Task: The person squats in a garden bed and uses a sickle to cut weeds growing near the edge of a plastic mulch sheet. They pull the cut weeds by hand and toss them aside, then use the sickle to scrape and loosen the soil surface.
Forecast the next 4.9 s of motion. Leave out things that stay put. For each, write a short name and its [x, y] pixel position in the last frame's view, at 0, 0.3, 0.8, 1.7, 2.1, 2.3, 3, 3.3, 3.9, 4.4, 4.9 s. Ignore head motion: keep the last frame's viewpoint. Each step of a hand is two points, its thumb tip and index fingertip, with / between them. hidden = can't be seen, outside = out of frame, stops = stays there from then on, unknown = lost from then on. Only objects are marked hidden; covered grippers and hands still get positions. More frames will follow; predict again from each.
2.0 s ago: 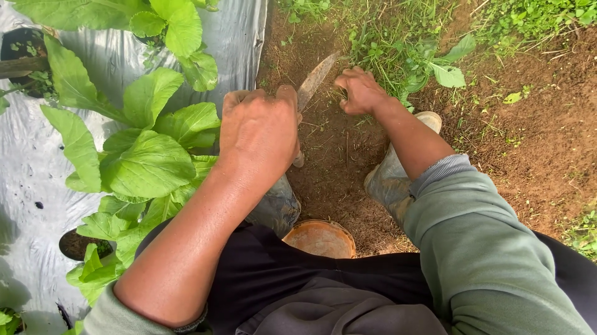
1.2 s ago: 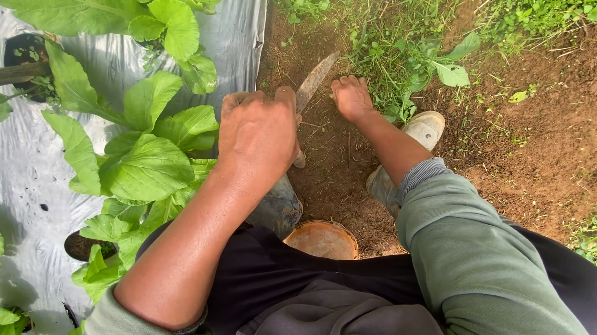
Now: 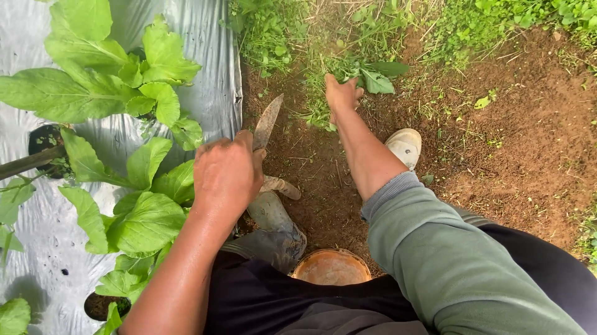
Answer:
curved sickle with wooden handle: [261, 140] [260, 138] [261, 144] [270, 137] [276, 133] [281, 137] [283, 143] stops
bunch of cut weeds with broad leaves: [349, 80] [282, 43] [303, 67] stops
left hand: [258, 155]/[244, 155] [257, 154]/[242, 152] [249, 162]/[248, 159] [260, 153]/[256, 153] [271, 150]/[260, 147] [265, 155]/[265, 150] [275, 155]/[268, 156] [264, 159]/[265, 158] [258, 166]/[267, 157] [261, 166]/[266, 158] [264, 165]/[268, 160]
right hand: [327, 76]/[356, 77] [300, 57]/[304, 37] [309, 115]/[319, 103] [340, 116]/[331, 105] [369, 94]/[362, 90] [356, 111]/[361, 102] [325, 143]/[329, 128] [333, 134]/[333, 136] [335, 128]/[339, 128] [339, 127]/[341, 132] [345, 127]/[348, 128]

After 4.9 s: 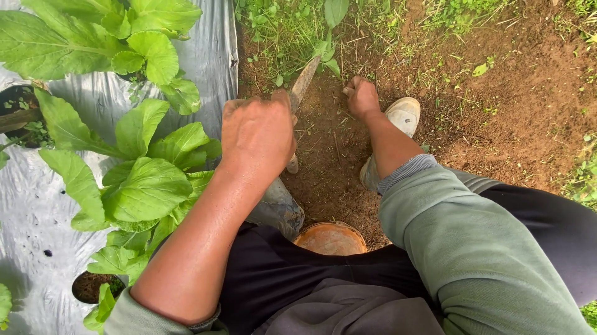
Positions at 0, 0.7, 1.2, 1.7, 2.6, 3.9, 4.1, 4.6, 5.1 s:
curved sickle with wooden handle: [295, 99] [299, 99] [302, 94] [324, 112] [392, 167] [428, 213] [435, 208] [396, 190] [388, 182]
left hand: [274, 122]/[277, 119] [278, 124]/[281, 121] [287, 115]/[284, 114] [302, 124]/[308, 117] [372, 170]/[369, 173] [420, 221]/[408, 222] [424, 218]/[412, 215] [409, 228]/[404, 218] [423, 235]/[404, 237]
right hand: [342, 97]/[345, 99] [347, 84]/[350, 75] [334, 83]/[331, 80] [331, 124]/[330, 107] [512, 320]/[520, 311] outside [453, 243]/[453, 206] [379, 221]/[386, 188] [382, 198]/[381, 174]

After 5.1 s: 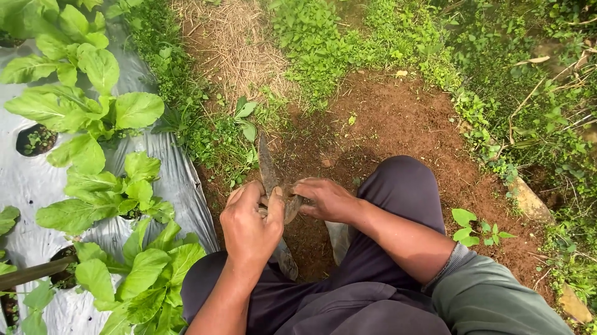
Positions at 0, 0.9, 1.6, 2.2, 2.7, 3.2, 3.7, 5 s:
curved sickle with wooden handle: [271, 186] [275, 188] [276, 177] [291, 141] [305, 147] [308, 146] [305, 147] [300, 142]
left hand: [273, 191]/[268, 199] [289, 190]/[266, 206] [275, 182]/[268, 199] [294, 145]/[282, 154] [304, 153]/[292, 161] [309, 153]/[294, 159] [305, 153]/[293, 162] [302, 149]/[287, 157]
right hand: [299, 208]/[290, 193] [295, 212]/[292, 193] [317, 124]/[319, 110] [323, 129]/[329, 123] [373, 116]/[371, 105] [389, 122]/[387, 117] [349, 104]/[355, 105] [354, 119]/[355, 127]

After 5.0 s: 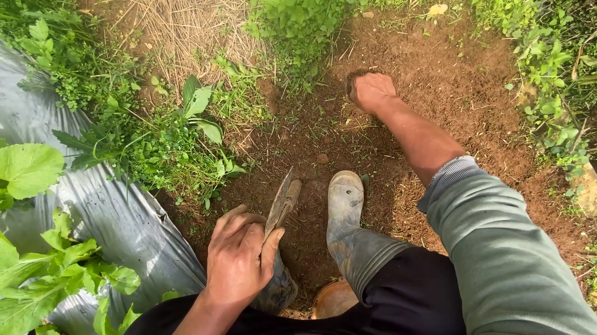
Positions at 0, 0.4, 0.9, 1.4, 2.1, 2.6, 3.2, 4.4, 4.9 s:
curved sickle with wooden handle: [278, 210] [280, 208] [281, 215] [271, 230] [342, 175] [441, 178] [440, 173] [428, 178] [424, 177]
left hand: [281, 230]/[261, 241] [283, 228]/[263, 239] [285, 235]/[268, 244] [270, 236]/[254, 246] [301, 240]/[301, 232] [369, 148]/[369, 133] [362, 122]/[362, 125] [356, 150]/[357, 138] [335, 139]/[337, 120]
right hand: [359, 88]/[360, 102] [325, 95]/[317, 83] [332, 126]/[316, 114] [307, 201]/[290, 175] [370, 212]/[373, 197] [422, 198]/[415, 204] [423, 190]/[416, 201] [414, 194]/[409, 204] [410, 193]/[407, 207]

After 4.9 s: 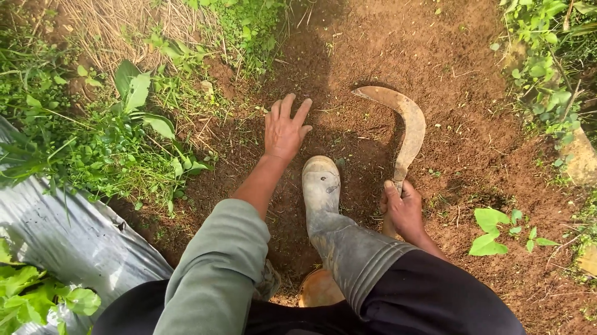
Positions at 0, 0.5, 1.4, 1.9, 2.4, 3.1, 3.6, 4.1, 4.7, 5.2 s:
curved sickle with wooden handle: [404, 162] [385, 149] [339, 107] [342, 112] [336, 126] [328, 163] [343, 144] [339, 142] [336, 127] [321, 122]
left hand: [306, 124]/[306, 102] [248, 129]/[254, 119] [274, 174]/[278, 157] [288, 169]/[290, 151] [294, 167]/[293, 149] [292, 166]/[291, 153] [286, 158]/[309, 143] [228, 132]/[237, 124] [215, 116]/[233, 99] [227, 138]/[230, 125]
right hand: [389, 180]/[387, 195] [374, 172]/[373, 182] [338, 130]/[333, 140] [337, 136]/[335, 148] [331, 147]/[330, 161] [323, 179]/[326, 195] [333, 163]/[338, 175] [331, 162]/[333, 178] [330, 147]/[330, 161] [315, 142]/[315, 157]

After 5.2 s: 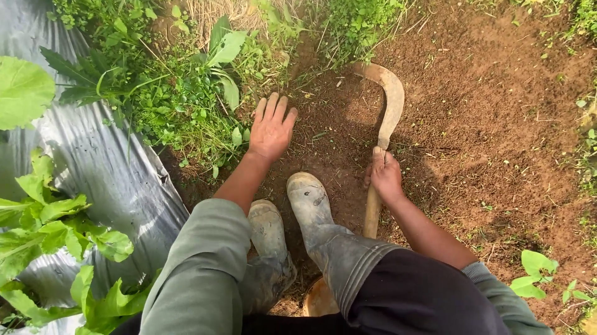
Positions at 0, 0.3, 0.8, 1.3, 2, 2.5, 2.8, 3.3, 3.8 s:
curved sickle with wooden handle: [386, 134] [374, 146] [386, 133] [379, 141] [375, 159] [376, 165] [379, 167] [368, 187] [383, 182]
left hand: [288, 124]/[292, 112] [304, 143]/[306, 130] [297, 154]/[298, 141] [302, 159]/[303, 145] [317, 152]/[337, 139] [270, 120]/[271, 116] [300, 146]/[305, 131] [303, 150]/[300, 143] [307, 159]/[304, 147]
right hand: [374, 152]/[368, 166] [369, 159]/[364, 175] [374, 153]/[368, 167] [368, 160]/[364, 176] [366, 172]/[364, 187] [369, 179]/[366, 195] [367, 182]/[366, 197] [365, 198]/[366, 214] [372, 196]/[370, 213]

